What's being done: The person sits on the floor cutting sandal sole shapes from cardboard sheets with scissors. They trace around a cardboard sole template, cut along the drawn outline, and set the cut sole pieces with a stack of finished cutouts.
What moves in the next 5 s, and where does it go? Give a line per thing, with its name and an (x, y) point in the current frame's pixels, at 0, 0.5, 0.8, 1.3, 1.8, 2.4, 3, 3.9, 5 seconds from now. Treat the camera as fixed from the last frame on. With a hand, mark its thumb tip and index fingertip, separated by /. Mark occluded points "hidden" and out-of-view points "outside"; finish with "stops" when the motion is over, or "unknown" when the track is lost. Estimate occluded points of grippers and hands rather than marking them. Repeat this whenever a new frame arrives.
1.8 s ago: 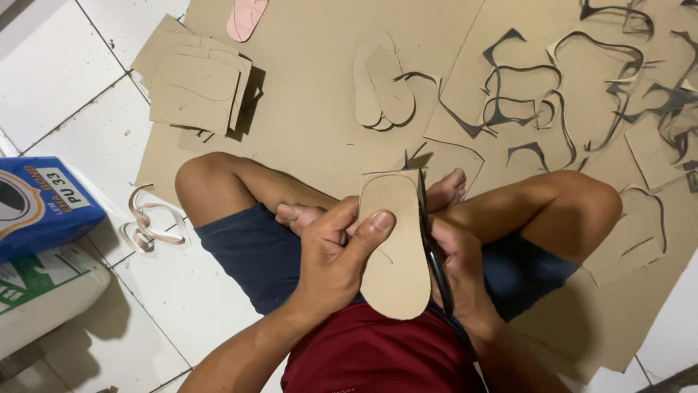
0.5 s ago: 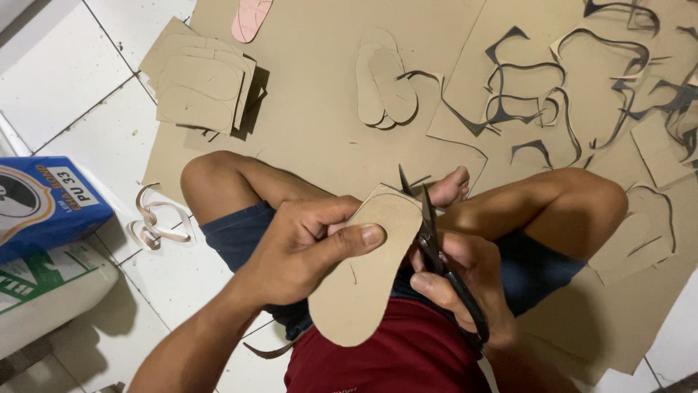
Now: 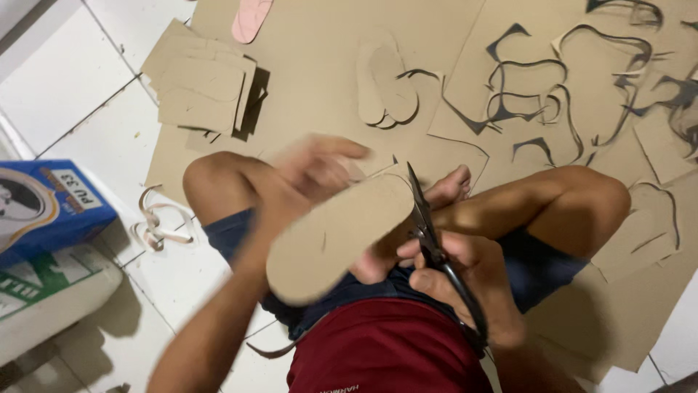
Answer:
black-handled scissors: (432, 246) (436, 244) (434, 247) (438, 246) (435, 251) (434, 247) (466, 242) (493, 222) (468, 142)
tan cardboard sole with dark back: (340, 238) (346, 229) (340, 218) (343, 213) (339, 204) (342, 186) (400, 230) (449, 231) (368, 91)
tan cardboard sole with dark back: hidden hidden hidden hidden hidden hidden hidden (374, 143) (365, 192)
left hand: (360, 188)/(382, 184) (386, 206)/(439, 183) (378, 206)/(439, 192) (386, 212)/(428, 226) (384, 212)/(402, 221) (380, 218)/(384, 226) (388, 213)/(399, 174) (421, 231)/(448, 210) (354, 233)/(366, 210)
right hand: (410, 276)/(408, 249) (425, 272)/(409, 249) (428, 279)/(412, 248) (438, 284)/(408, 247) (441, 294)/(409, 258) (434, 301)/(422, 266) (436, 271)/(431, 255) (478, 227)/(465, 231) (448, 136)/(453, 142)

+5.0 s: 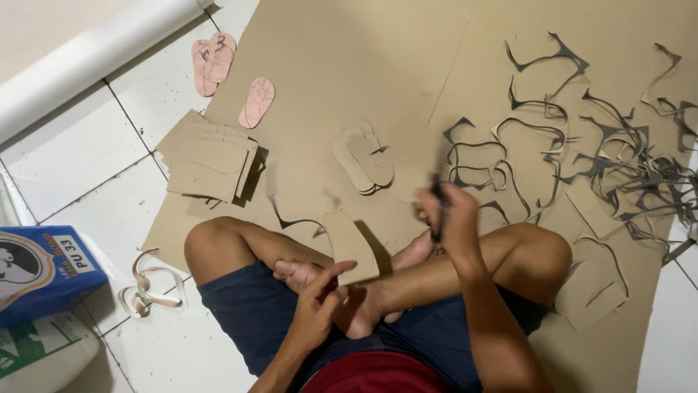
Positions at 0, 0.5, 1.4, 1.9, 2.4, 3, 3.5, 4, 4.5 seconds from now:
black-handled scissors: (437, 203) (478, 188) (425, 241) (428, 278) (425, 297) (423, 310) (417, 307) (412, 300) (416, 292)
tan cardboard sole with dark back: (351, 249) (339, 233) (381, 235) (375, 253) (382, 291) (381, 310) (365, 314) (346, 314) (323, 294)
left hand: (341, 289)/(352, 267) (330, 265)/(330, 247) (379, 259)/(379, 246) (356, 219)/(362, 210) (371, 249)/(378, 262) (377, 261)/(348, 300) (375, 265)/(342, 302) (373, 270)/(311, 289) (351, 228)/(341, 253)
right hand: (420, 199)/(425, 204) (465, 167)/(456, 182) (411, 242)/(414, 251) (411, 286)/(406, 275) (400, 287)/(393, 278) (398, 297)/(391, 282) (393, 315)/(387, 292) (396, 323)/(400, 315) (396, 321)/(392, 300)

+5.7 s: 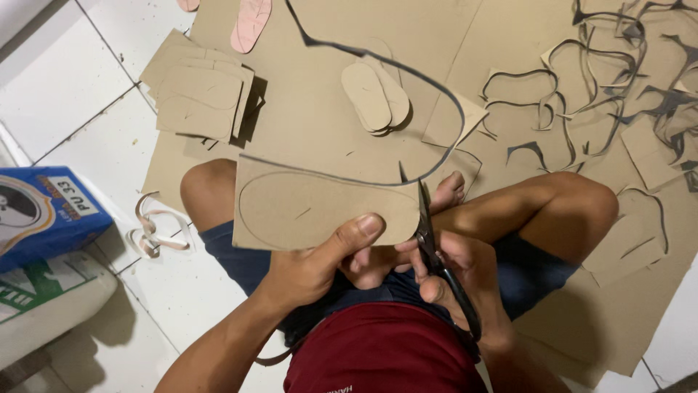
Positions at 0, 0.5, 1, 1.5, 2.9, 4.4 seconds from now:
black-handled scissors: (432, 253) (434, 254) (424, 259) (427, 261) (451, 272) (429, 261)
tan cardboard sole with dark back: (325, 210) (331, 198) (338, 164) (352, 182) (399, 258) (338, 238)
left hand: (372, 218)/(375, 236) (377, 216)/(382, 222) (357, 191)/(358, 199) (360, 197)/(370, 220) (388, 229)/(412, 217) (333, 179)/(353, 179)
right hand: (429, 287)/(410, 259) (440, 295)/(408, 253) (421, 302)/(405, 267) (416, 299)/(405, 263) (419, 276)/(414, 253) (407, 289)/(405, 269)

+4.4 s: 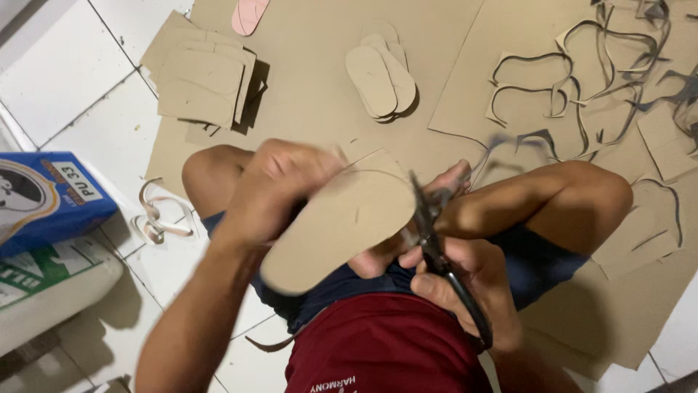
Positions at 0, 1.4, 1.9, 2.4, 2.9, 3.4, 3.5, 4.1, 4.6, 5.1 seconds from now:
black-handled scissors: (433, 251) (432, 252) (430, 256) (429, 257) (438, 263) (441, 264) (439, 264) (445, 249) (437, 255) (447, 237)
tan cardboard sole with dark back: (340, 227) (326, 220) (318, 217) (319, 219) (323, 213) (323, 213) (323, 212) (351, 230) (434, 224) (417, 209)
left hand: (335, 166)/(356, 167) (365, 217)/(387, 230) (359, 224)/(382, 216) (358, 232)/(372, 229) (359, 231)/(367, 225) (352, 236)/(350, 238) (351, 234)/(347, 238) (371, 253)/(378, 238) (423, 244)/(420, 210) (404, 231)/(411, 222)
right hand: (409, 279)/(408, 259) (421, 286)/(405, 255) (425, 297)/(412, 266) (423, 295)/(411, 265) (429, 299)/(421, 266) (422, 301)/(439, 283) (417, 299)/(433, 282) (420, 280)/(424, 267) (439, 224)/(407, 218) (436, 218)/(410, 228)

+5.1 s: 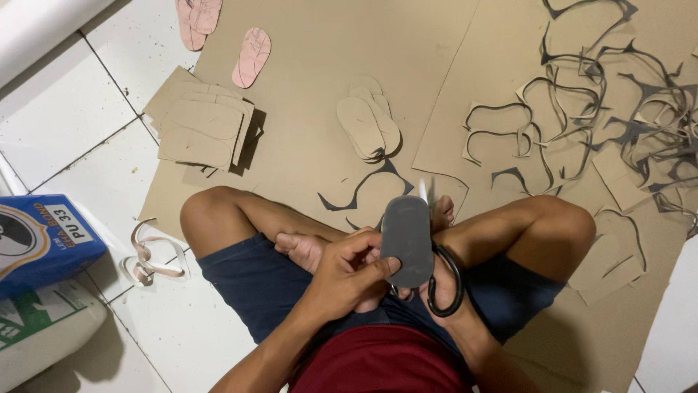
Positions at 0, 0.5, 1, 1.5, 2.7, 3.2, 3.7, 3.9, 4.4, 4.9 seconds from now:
black-handled scissors: (436, 267) (458, 246) (394, 177) (432, 223) (409, 215) (407, 216) (402, 214) stops
tan cardboard sole with dark back: (407, 241) (411, 217) (382, 184) (354, 151) stops
left hand: (396, 262)/(402, 253) (397, 235)/(404, 232) (388, 235)/(392, 228) (398, 243)/(396, 232) (384, 225)/(387, 212) (398, 226)/(398, 216) (386, 221)/(385, 215) (387, 221)/(385, 215) (389, 206)/(384, 204) (387, 220)/(387, 213)
right hand: (424, 249)/(401, 259) (434, 247)/(433, 251) (386, 179)/(407, 181) (410, 224)/(416, 221) (393, 218)/(406, 217) (392, 217)/(405, 216) (388, 216)/(406, 220) stops

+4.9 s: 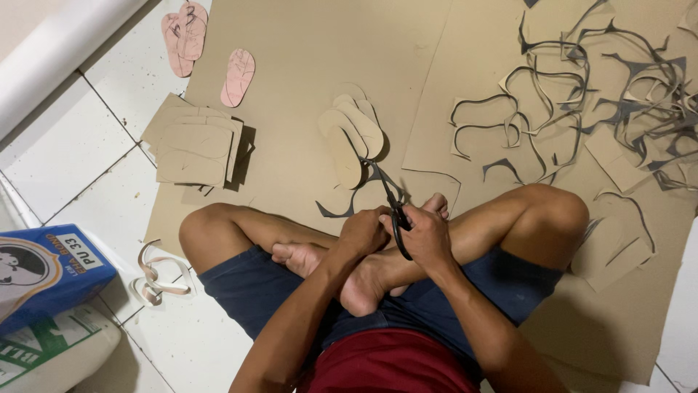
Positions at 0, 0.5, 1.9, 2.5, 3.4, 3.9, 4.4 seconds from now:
left hand: (387, 222)/(387, 215) (382, 231)/(378, 231) (390, 221)/(386, 220) (391, 221)/(390, 215) (389, 224)/(389, 219) (391, 224)/(391, 219) (389, 218)/(390, 213)

